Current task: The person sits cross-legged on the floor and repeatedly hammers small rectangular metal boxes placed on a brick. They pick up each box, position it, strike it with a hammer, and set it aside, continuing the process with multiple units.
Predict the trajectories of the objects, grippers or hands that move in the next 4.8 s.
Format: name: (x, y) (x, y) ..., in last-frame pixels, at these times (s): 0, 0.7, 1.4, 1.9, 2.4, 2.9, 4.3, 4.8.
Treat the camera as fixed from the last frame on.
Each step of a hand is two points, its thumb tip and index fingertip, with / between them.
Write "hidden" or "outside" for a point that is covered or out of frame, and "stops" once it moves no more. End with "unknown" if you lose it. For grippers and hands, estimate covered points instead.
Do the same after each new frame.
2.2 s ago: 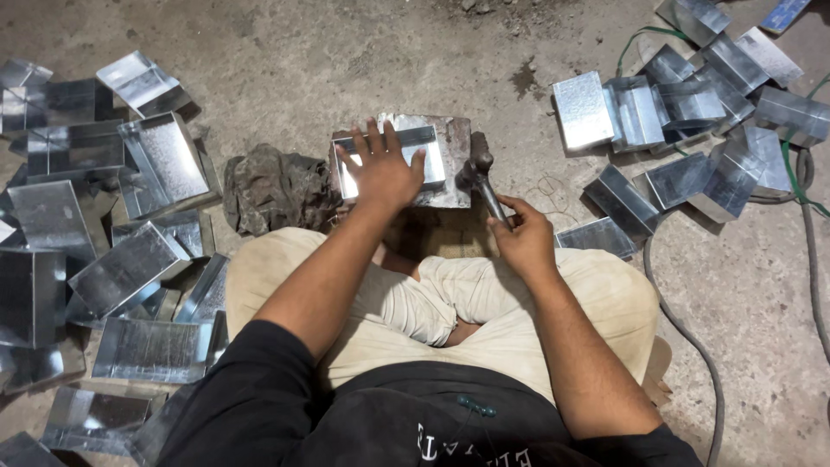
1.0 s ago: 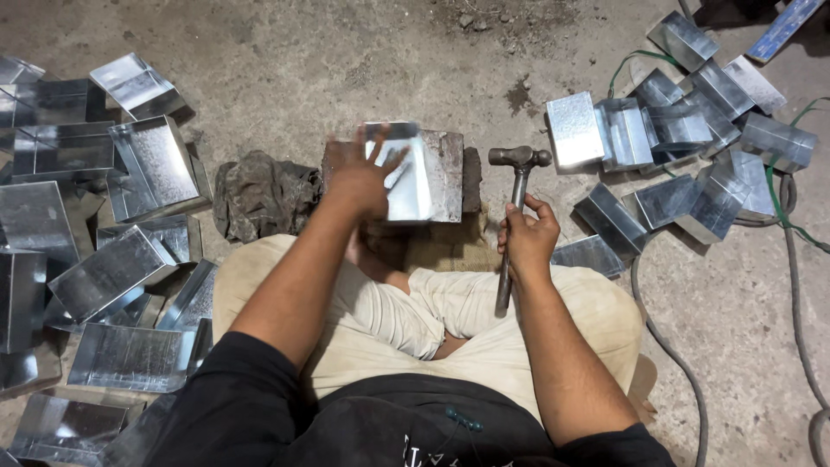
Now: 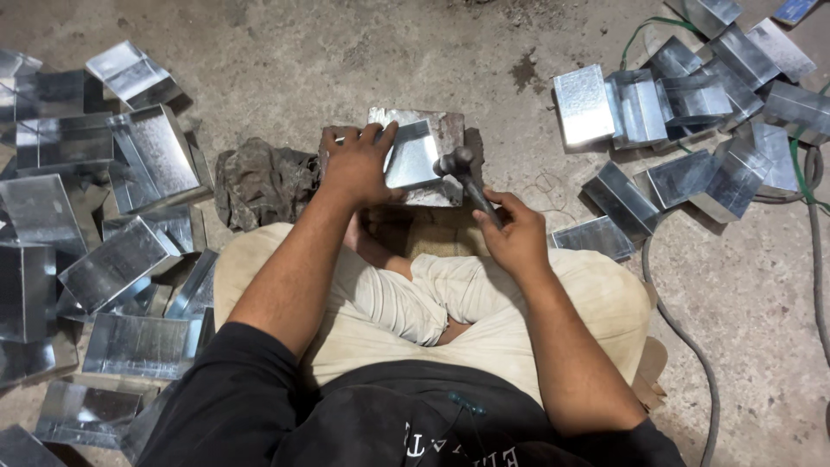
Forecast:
ball-peen hammer: (476, 192) (482, 189) (487, 187) (483, 182) (483, 208) (507, 193) (728, 172) (500, 181)
rectangular sheet-metal box: (392, 158) (777, 70) hidden hidden hidden (764, 89) stops
rectangular sheet-metal box: (203, 336) (203, 336) (203, 336) (197, 334) (207, 176) (387, 179) (371, 184) (400, 169)
left hand: (398, 199)/(392, 122) (731, 167)/outside (205, 253)/(182, 252) (254, 303)/(238, 282) (181, 151)/(192, 131) (365, 151)/(354, 120) (388, 159)/(376, 157) (411, 181)/(373, 109)
right hand: (477, 211)/(486, 190) (467, 214)/(474, 184) (476, 201)/(488, 177) (475, 198)/(485, 175) (476, 209)/(478, 189) (495, 213)/(513, 179) (647, 207)/(697, 199) (498, 213)/(508, 178)

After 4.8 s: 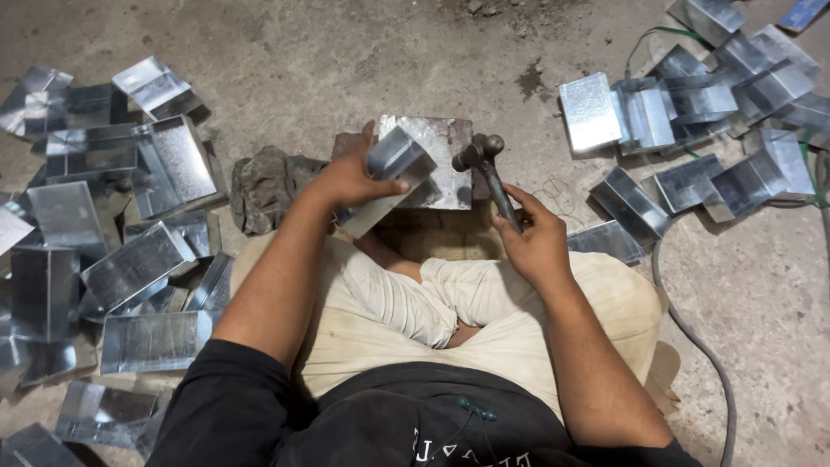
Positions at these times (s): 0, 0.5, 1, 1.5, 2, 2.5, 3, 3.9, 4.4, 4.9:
ball-peen hammer: (497, 188) (537, 188) (706, 137) (528, 39) (520, 133) (579, 142) (514, 181) (532, 175) (686, 137) (558, 147)
rectangular sheet-metal box: (386, 179) (415, 160) (447, 160) (449, 152) (435, 167) (402, 168) (390, 172) (377, 168) (378, 162) (432, 167)
left hand: (408, 190)/(369, 119) (387, 150)/(385, 132) (419, 157)/(408, 129) (420, 150)/(411, 123) (410, 155)/(400, 124) (417, 154)/(419, 151) (387, 137)/(399, 113) (353, 175)/(339, 108) (393, 153)/(397, 148) (385, 156)/(397, 129)
right hand: (496, 220)/(505, 185) (524, 222)/(547, 177) (686, 168)/(695, 122) (508, 112)/(527, 74) (505, 173)/(531, 131) (558, 180)/(591, 145) (507, 209)/(524, 180) (516, 195)/(536, 169) (604, 169)/(664, 138) (546, 180)/(570, 138)

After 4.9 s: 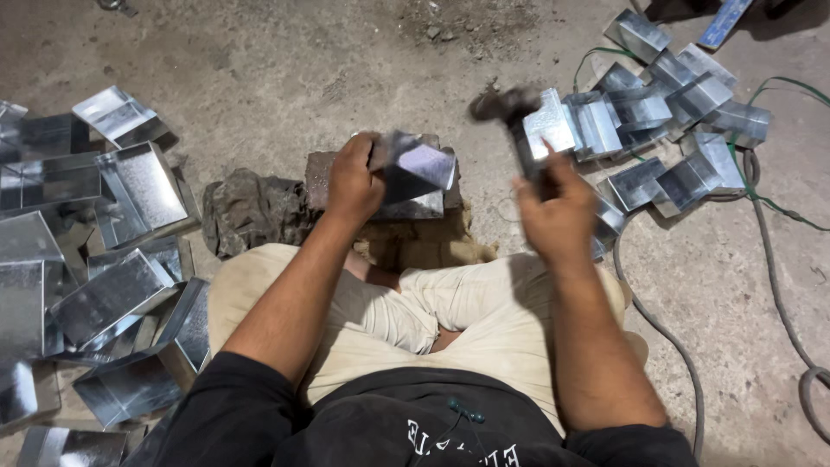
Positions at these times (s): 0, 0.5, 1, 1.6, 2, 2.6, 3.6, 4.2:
ball-peen hammer: (527, 149) (426, 132) (542, 99) (505, 152) (459, 198) (700, 196) (531, 160) (546, 155)
rectangular sheet-metal box: (412, 175) (425, 177) (372, 172) (375, 179) (377, 182) (361, 204) (405, 151) (361, 181)
left hand: (367, 168)/(378, 142) (399, 176)/(400, 151) (383, 162)/(394, 156) (383, 169)/(377, 134) (379, 222)/(378, 145) (368, 192)/(358, 189) (410, 202)/(377, 124) (365, 177)/(352, 158)
right hand: (519, 179)/(537, 141) (452, 168)/(430, 130) (523, 139)/(549, 102) (501, 178)/(512, 141) (463, 222)/(458, 191) (656, 192)/(711, 196) (510, 188)/(530, 155) (526, 185)/(546, 173)

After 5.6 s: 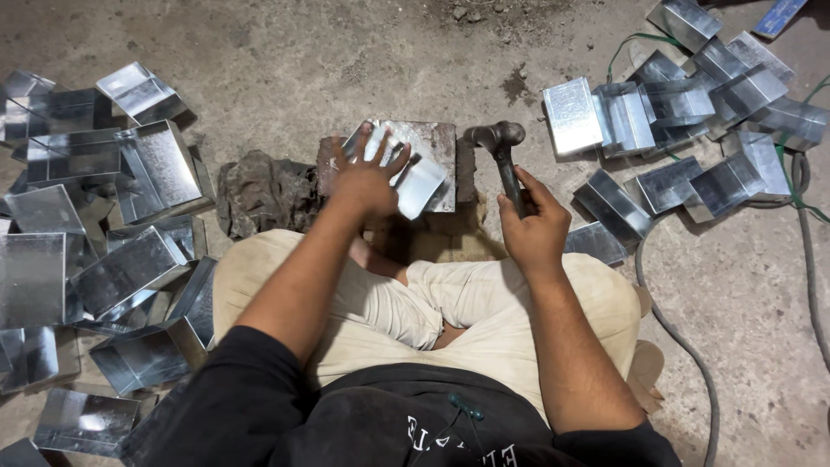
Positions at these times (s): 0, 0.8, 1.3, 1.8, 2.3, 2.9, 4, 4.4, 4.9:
ball-peen hammer: (507, 175) (469, 188) (497, 196) (475, 218) (458, 213) (435, 177) (465, 207) (470, 194) (457, 176)
rectangular sheet-metal box: (396, 170) (385, 171) (380, 166) (360, 178) (383, 176) (362, 203) hidden hidden hidden
left hand: (390, 199)/(407, 149) (376, 193)/(405, 148) (363, 186)/(347, 112) (336, 158)/(333, 149) (355, 148)/(352, 139) (347, 185)/(335, 181) (322, 196)/(324, 169) (183, 255)/(177, 257) (231, 288)/(226, 284)
right hand: (501, 195)/(516, 167) (474, 211)/(476, 186) (487, 204)/(498, 181) (465, 222)/(473, 200) (451, 218)/(457, 192) (447, 209)/(441, 179) (456, 216)/(465, 188) (461, 203)/(474, 177) (453, 191)/(462, 163)

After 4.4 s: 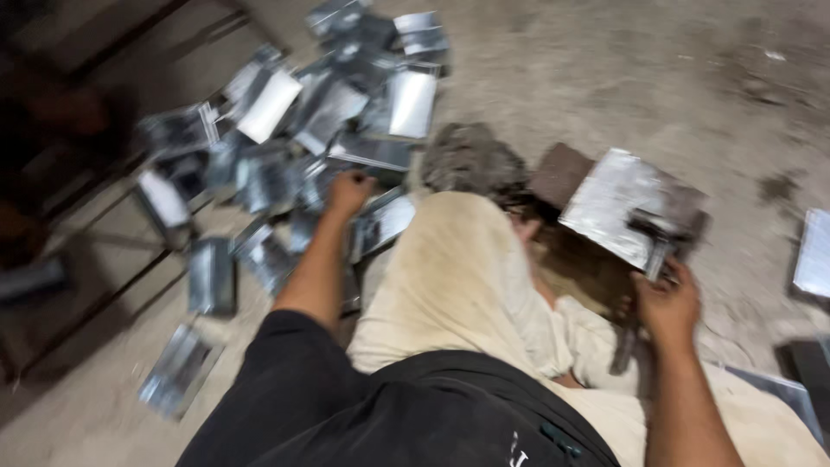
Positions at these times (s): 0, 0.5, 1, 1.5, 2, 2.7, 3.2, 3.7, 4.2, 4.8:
ball-peen hammer: (648, 272) (647, 249) (652, 293) (677, 279) (793, 293) (672, 266) (747, 282) outside (810, 217) (715, 253)
rectangular sheet-metal box: (386, 221) (379, 202) (507, 121) (617, 183) (626, 192) (629, 197) (635, 216) (649, 225) (637, 212) (638, 194)
left hand: (377, 175)/(369, 174) (384, 220)/(381, 215) (463, 156)/(463, 149) (570, 219)/(601, 158) (574, 231)/(620, 157) (574, 237)/(617, 161) (594, 191)/(612, 180) (603, 206)/(618, 175) (618, 196)/(629, 183) (613, 191)/(629, 191)
right hand: (634, 275)/(663, 260) (634, 261)/(660, 240) (651, 283)/(651, 268) (659, 291)/(691, 267) (729, 310)/(777, 304) (659, 286)/(689, 254) (717, 301)/(764, 275) outside (774, 252)/outside (699, 280)/(728, 255)

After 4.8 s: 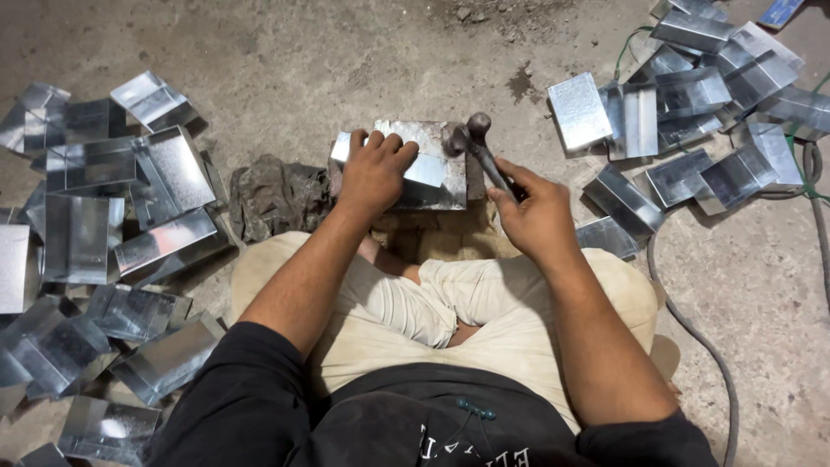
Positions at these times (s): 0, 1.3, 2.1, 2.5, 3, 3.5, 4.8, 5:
ball-peen hammer: (490, 166) (436, 132) (516, 217) (502, 191) (489, 196) (530, 156) (506, 222) (505, 222)
rectangular sheet-metal box: (389, 166) (434, 170) (404, 188) (386, 168) (393, 164) (358, 197) (401, 167) (400, 168)
left hand: (398, 159)/(410, 151) (408, 171)/(400, 142) (386, 165)/(387, 159) (410, 159)/(379, 130) (412, 200)/(393, 130) (364, 183)/(342, 151) (408, 205)/(389, 132) (408, 205)/(389, 134)
right hand: (494, 194)/(499, 162) (459, 165)/(448, 132) (507, 217)/(519, 197) (498, 215)/(509, 183) (490, 218)/(497, 192) (524, 191)/(536, 176) (497, 221)/(506, 205) (495, 221)/(504, 204)

